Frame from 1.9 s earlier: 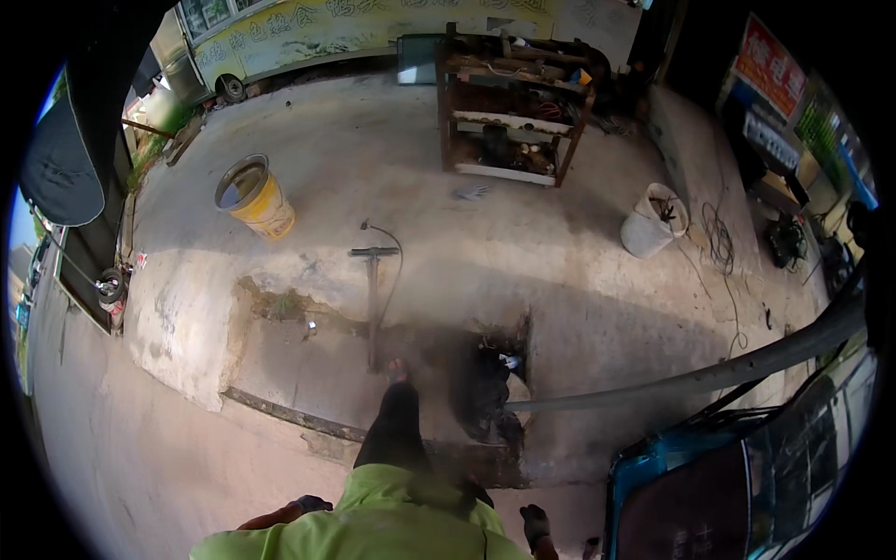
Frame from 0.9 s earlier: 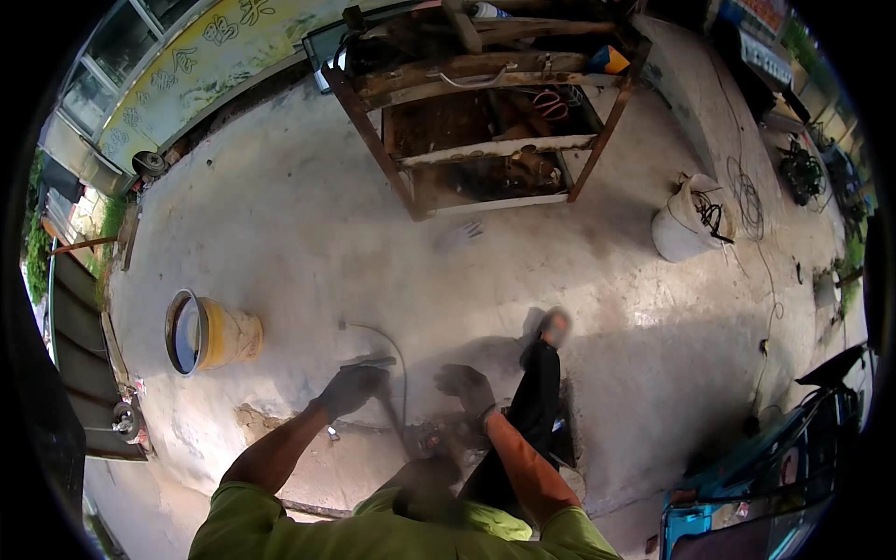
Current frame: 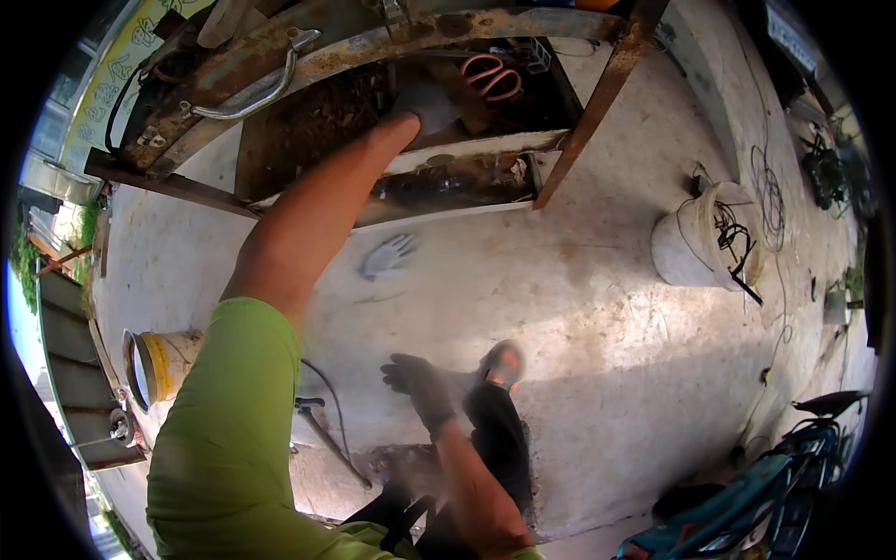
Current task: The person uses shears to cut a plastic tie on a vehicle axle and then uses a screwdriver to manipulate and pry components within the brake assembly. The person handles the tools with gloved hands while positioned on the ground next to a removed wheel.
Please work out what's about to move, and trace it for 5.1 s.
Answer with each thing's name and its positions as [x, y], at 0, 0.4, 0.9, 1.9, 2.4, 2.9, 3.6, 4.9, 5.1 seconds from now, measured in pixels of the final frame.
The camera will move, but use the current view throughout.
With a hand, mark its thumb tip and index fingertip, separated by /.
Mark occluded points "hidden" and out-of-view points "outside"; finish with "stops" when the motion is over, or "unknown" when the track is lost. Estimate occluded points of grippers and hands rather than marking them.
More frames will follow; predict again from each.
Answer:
orange-handled metal shears: [473, 84] [365, 291] [312, 448] [333, 428] [347, 419] [371, 404] [383, 395] outside hidden
left hand: [453, 105]/[442, 100] [347, 278]/[351, 279] [306, 417]/[316, 415] [324, 466]/[331, 462] [325, 469]/[334, 465] [334, 467]/[343, 463] [326, 458]/[336, 460] [255, 510]/[262, 511] [268, 512]/[274, 513]
right hand: [403, 363]/[392, 359] [440, 360]/[424, 347] [339, 464]/[328, 455] [370, 432]/[343, 436] [369, 414]/[347, 409] [383, 399]/[366, 393] [385, 391]/[373, 376] outside outside

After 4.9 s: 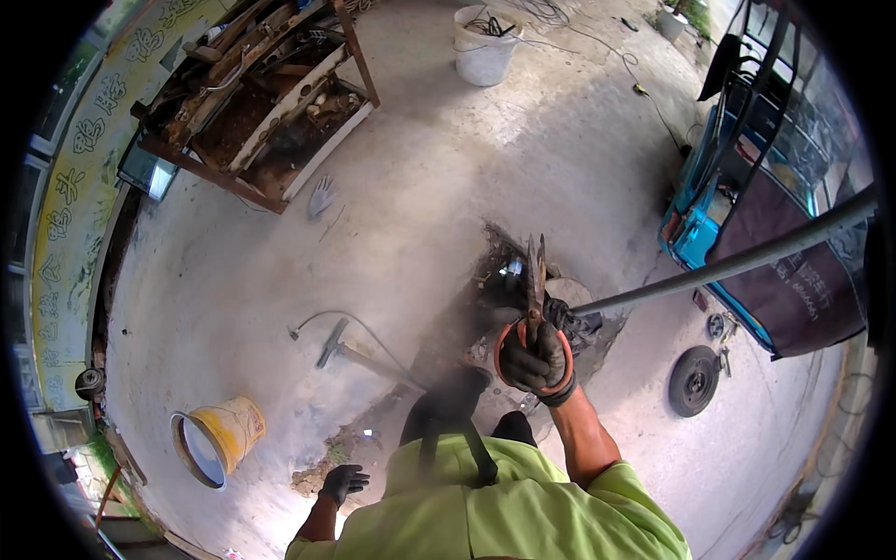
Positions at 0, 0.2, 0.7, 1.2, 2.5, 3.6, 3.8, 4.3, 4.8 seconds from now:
orange-handled metal shears: [535, 319] [613, 380] [686, 496] [677, 542] [729, 537] [814, 392] [815, 367] [801, 320] [771, 298]
left hand: [352, 466]/[361, 468] [362, 457]/[370, 458] [408, 447]/[407, 445] [573, 393]/[569, 391] [730, 450]/[724, 449] [767, 407]/[761, 408] [769, 412]/[764, 414] [777, 347]/[774, 346] [764, 297]/[761, 296]
right hand: [551, 321]/[516, 333] [622, 385]/[598, 401] [687, 498]/[676, 480] [679, 544]/[680, 529] [730, 539]/[733, 528] [812, 397]/[810, 397] [815, 376]/[812, 375] [802, 324]/[797, 326] [773, 300]/[772, 305]

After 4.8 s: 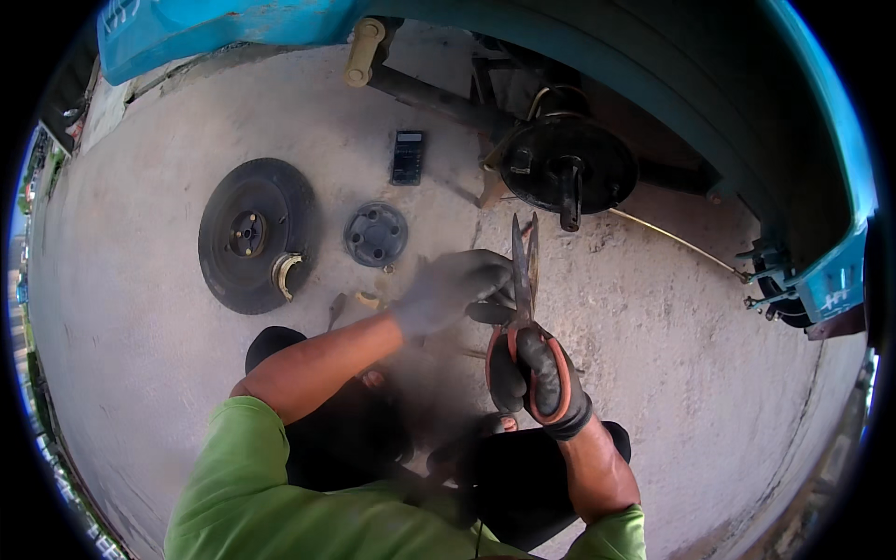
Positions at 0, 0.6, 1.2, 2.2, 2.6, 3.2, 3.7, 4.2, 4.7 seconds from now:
orange-handled metal shears: [524, 319] [533, 294] [553, 281] [546, 268] [544, 261] [539, 266] [544, 272] [551, 269] [557, 274]
left hand: [501, 274]/[508, 278] [509, 276]/[521, 266] [537, 271]/[545, 258] [526, 264]/[536, 254] [527, 265]/[533, 250] [523, 255]/[525, 247] [533, 270]/[543, 256] [536, 265]/[551, 255] [548, 266]/[557, 256]
right hand: [522, 334]/[499, 354] [542, 303]/[519, 340] [581, 286]/[528, 288] [549, 281]/[530, 312] [539, 282]/[520, 303] [541, 281]/[522, 304] [562, 276]/[524, 298] [567, 276]/[519, 286] [582, 279]/[521, 285]

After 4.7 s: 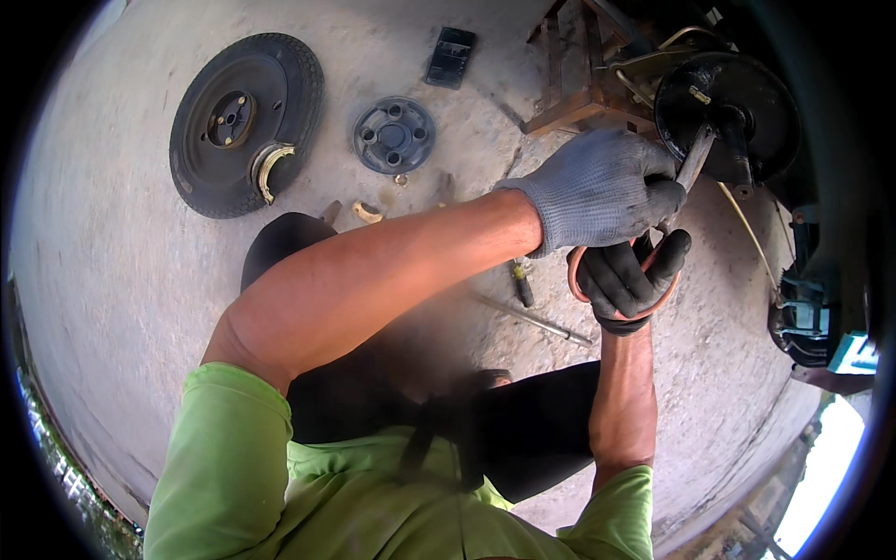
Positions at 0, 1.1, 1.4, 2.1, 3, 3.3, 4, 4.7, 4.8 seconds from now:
orange-handled metal shears: [664, 221] [667, 224] [664, 218] [659, 211] [635, 182] [640, 180] [634, 171] [653, 182] [651, 179]
left hand: [647, 209]/[658, 200] [681, 204]/[677, 203] [676, 194]/[671, 190] [663, 192]/[693, 184] [662, 109]/[641, 137] [675, 99]/[652, 147] [678, 71]/[650, 117] [666, 76]/[653, 124] [671, 73]/[656, 125]
right hand: [691, 237]/[633, 220] [706, 250]/[646, 206] [698, 240]/[662, 212] [697, 226]/[649, 216] [650, 181]/[628, 238] [646, 180]/[634, 219] [643, 178]/[626, 215] [675, 198]/[656, 254] [669, 187]/[653, 250]

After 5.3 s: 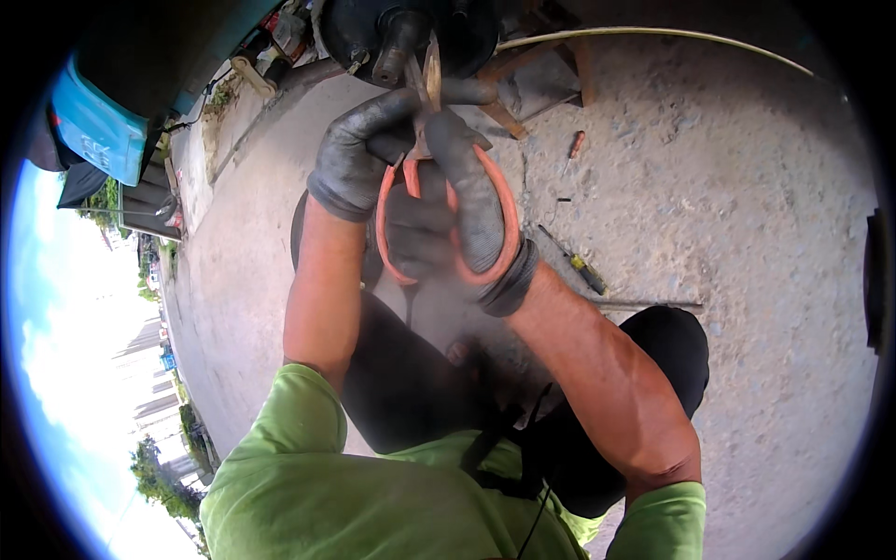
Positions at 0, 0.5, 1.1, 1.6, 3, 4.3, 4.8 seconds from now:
orange-handled metal shears: [427, 143] [468, 137] [493, 115] [520, 109] [526, 109] [489, 119] [461, 128]
left hand: [391, 99]/[423, 93] [452, 112]/[485, 101] [488, 107]/[514, 94] [516, 101]/[536, 87] [532, 94]/[548, 85] [492, 104]/[504, 97] [464, 112]/[470, 108]
right hand: [441, 113]/[428, 176] [485, 121]/[418, 158] [522, 109]/[481, 134] [542, 94]/[501, 147] [538, 111]/[480, 136] [516, 115]/[441, 150] [493, 124]/[414, 144]

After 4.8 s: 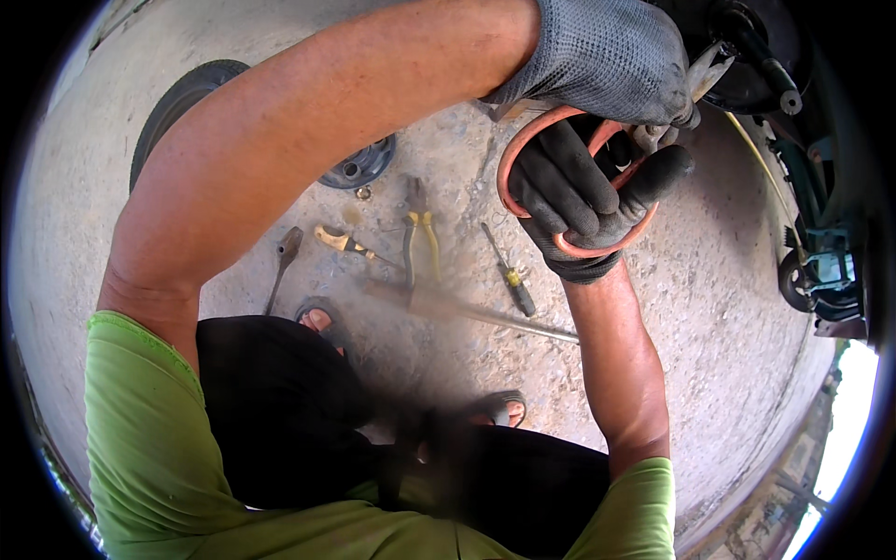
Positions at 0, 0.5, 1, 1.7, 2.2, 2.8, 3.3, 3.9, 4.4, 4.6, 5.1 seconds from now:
orange-handled metal shears: [650, 132] [653, 142] [635, 131] [645, 140] [649, 139] [651, 128] [666, 153] [686, 164] [675, 168] stops
left hand: [654, 116]/[651, 113] [661, 122]/[644, 115] [634, 120]/[653, 116] [633, 131]/[663, 135] [642, 131]/[662, 123] [667, 134]/[655, 118] [694, 156]/[651, 134] [744, 115]/[715, 188] [738, 132]/[702, 186] [751, 127]/[711, 188] [711, 186]/[672, 200]
right hand: [697, 168]/[602, 101] [692, 165]/[613, 132] [678, 148]/[621, 167] [674, 147]/[625, 136] [682, 158]/[640, 122] [654, 136]/[613, 125] [615, 158]/[611, 163] [685, 249]/[650, 224] [648, 240]/[623, 224] [661, 242]/[633, 241] [663, 234]/[646, 248]

